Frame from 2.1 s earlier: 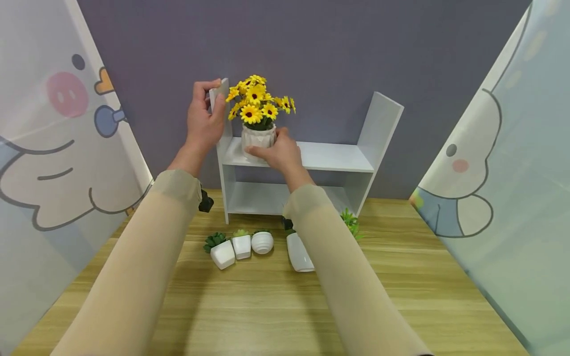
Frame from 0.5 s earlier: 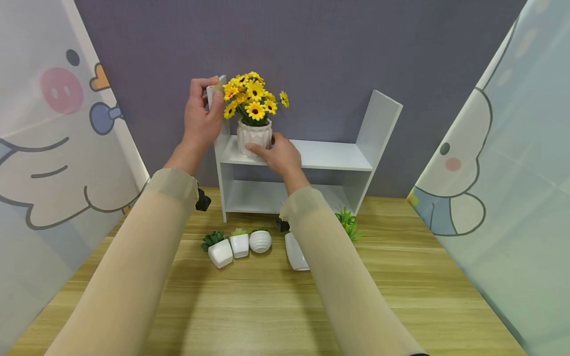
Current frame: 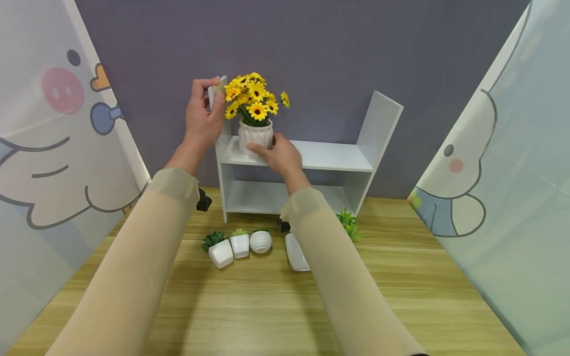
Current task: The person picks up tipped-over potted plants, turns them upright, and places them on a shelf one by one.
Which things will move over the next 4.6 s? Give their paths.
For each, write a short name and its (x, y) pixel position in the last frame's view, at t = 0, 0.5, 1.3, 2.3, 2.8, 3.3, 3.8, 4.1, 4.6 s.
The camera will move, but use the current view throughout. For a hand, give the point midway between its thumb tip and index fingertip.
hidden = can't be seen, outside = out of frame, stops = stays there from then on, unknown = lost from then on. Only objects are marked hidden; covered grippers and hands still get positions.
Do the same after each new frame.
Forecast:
leafy yellow-flowered plant in small white pot: (348, 227) (348, 227) (348, 227) (348, 227) (339, 241) (339, 241) (339, 240) (341, 239) (347, 235)
right hand: (258, 139) (268, 134) (325, 203) (345, 261) (349, 258) (345, 255) (343, 257) (345, 257) (353, 253)

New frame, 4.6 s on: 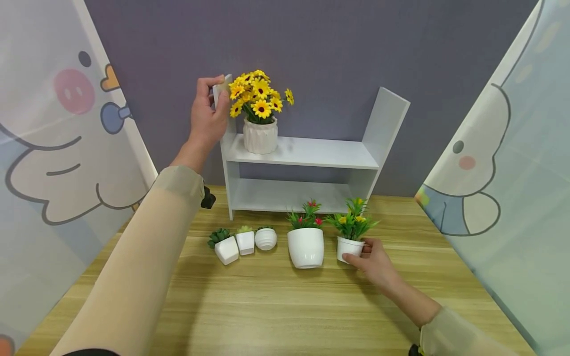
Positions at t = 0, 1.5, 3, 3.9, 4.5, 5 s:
leafy yellow-flowered plant in small white pot: (352, 232) (350, 237) (332, 169) (323, 130) (315, 126) (312, 126)
right hand: (357, 250) (348, 251) (329, 192) (324, 158) (316, 152) (313, 145)

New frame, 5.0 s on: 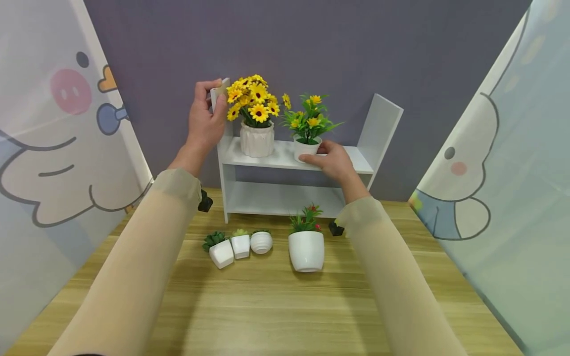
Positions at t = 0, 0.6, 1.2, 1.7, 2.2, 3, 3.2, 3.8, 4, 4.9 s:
right hand: (309, 149) (309, 148) (307, 153) (308, 150) (329, 153) (336, 215) (335, 215) (335, 222) (336, 231) (324, 255)

